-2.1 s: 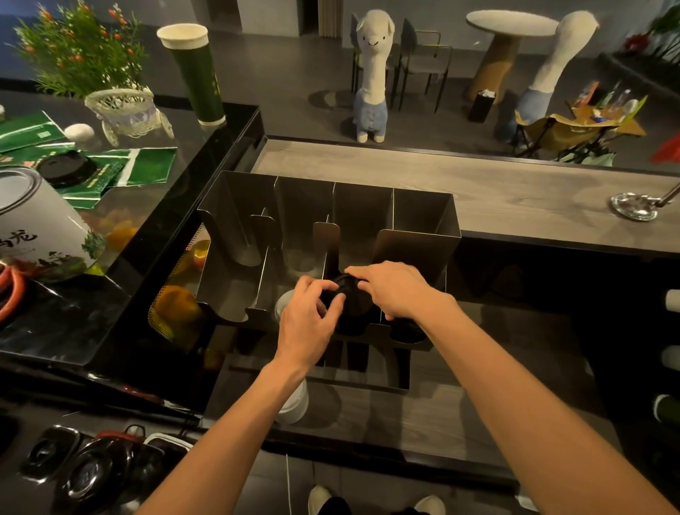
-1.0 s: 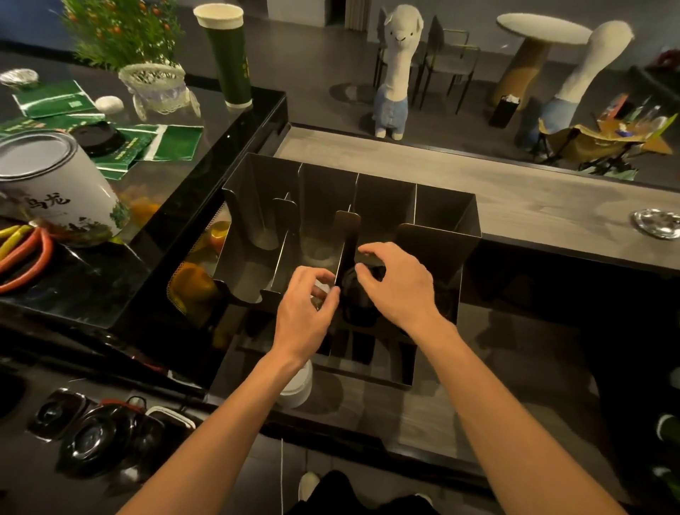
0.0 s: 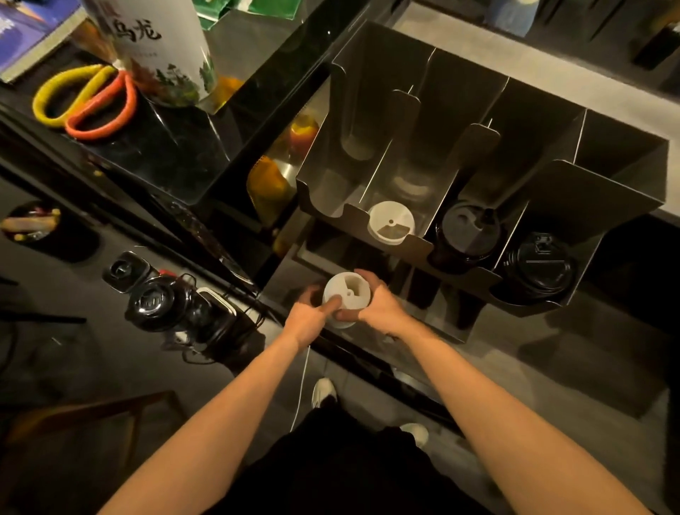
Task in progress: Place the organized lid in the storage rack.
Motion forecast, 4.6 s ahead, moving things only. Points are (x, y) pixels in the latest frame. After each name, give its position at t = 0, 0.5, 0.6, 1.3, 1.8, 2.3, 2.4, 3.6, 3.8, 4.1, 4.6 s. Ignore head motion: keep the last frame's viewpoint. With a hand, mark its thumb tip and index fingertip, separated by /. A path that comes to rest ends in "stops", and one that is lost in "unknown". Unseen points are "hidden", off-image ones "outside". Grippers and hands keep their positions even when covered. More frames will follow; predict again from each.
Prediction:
stack of white cup lids: (346, 296) (346, 297) (345, 297) (350, 272) (426, 205) (436, 168) (433, 177) (411, 190) (409, 189) (406, 186) (406, 183)
left hand: (340, 297)/(323, 287) (342, 291)/(327, 297) (341, 292)/(332, 297) (344, 280)/(332, 261) (438, 210)/(412, 184) (465, 95)/(434, 131) (465, 98)/(436, 141) (416, 161)/(420, 138) (421, 157)/(415, 137) (415, 166)/(417, 151) (417, 166)/(416, 144)
right hand: (336, 316)/(354, 271) (348, 297)/(354, 279) (346, 297)/(353, 278) (350, 285)/(359, 244) (426, 225)/(447, 160) (425, 224)/(477, 133) (418, 229)/(463, 140) (396, 208)/(441, 149) (401, 202)/(437, 149) (399, 192)/(433, 155) (409, 192)/(427, 171)

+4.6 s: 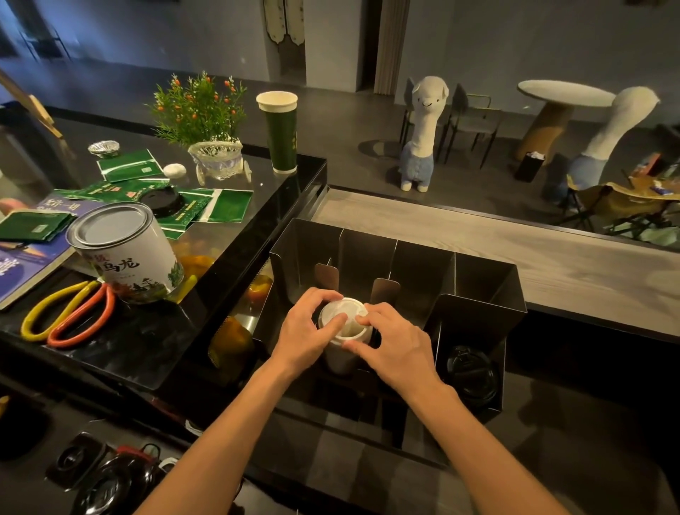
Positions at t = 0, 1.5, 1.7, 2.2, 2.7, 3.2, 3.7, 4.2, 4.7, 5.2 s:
left hand: (347, 314)/(343, 297) (374, 338)/(362, 301) (374, 338)/(361, 301) (373, 345)/(362, 302) (402, 348)/(398, 321) (420, 380)/(426, 318) (418, 388)/(420, 325) (419, 388)/(421, 322) (418, 386)/(430, 325) (418, 388)/(431, 322)
right hand: (343, 337)/(356, 315) (383, 357)/(392, 315) (380, 368)/(389, 320) (392, 381)/(386, 322) (407, 349)/(415, 315) (450, 401)/(452, 337) (450, 393)/(453, 335) (448, 386)/(463, 332) (450, 390)/(459, 338) (438, 379)/(463, 331)

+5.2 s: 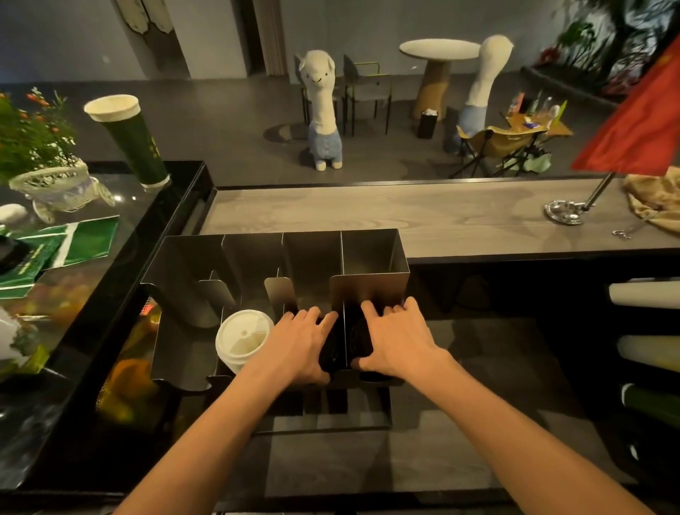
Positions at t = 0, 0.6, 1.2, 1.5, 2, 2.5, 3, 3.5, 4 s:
stack of white cup lids: (244, 340) (244, 340) (244, 340) (262, 339) (266, 333) (270, 336) stops
left hand: (335, 370)/(336, 303) (338, 369)/(334, 310) (325, 352)/(324, 299) (275, 353)/(268, 298) (274, 345)/(261, 295) (274, 348)/(264, 300) (277, 343)/(262, 301) (278, 346)/(263, 296) (275, 349)/(268, 305)
right hand: (350, 357)/(366, 303) (354, 352)/(366, 308) (339, 329)/(349, 298) (293, 358)/(286, 309) (292, 366)/(292, 312) (291, 365)/(291, 310) (288, 360)/(293, 308) (285, 359)/(291, 309) (288, 361)/(287, 312)

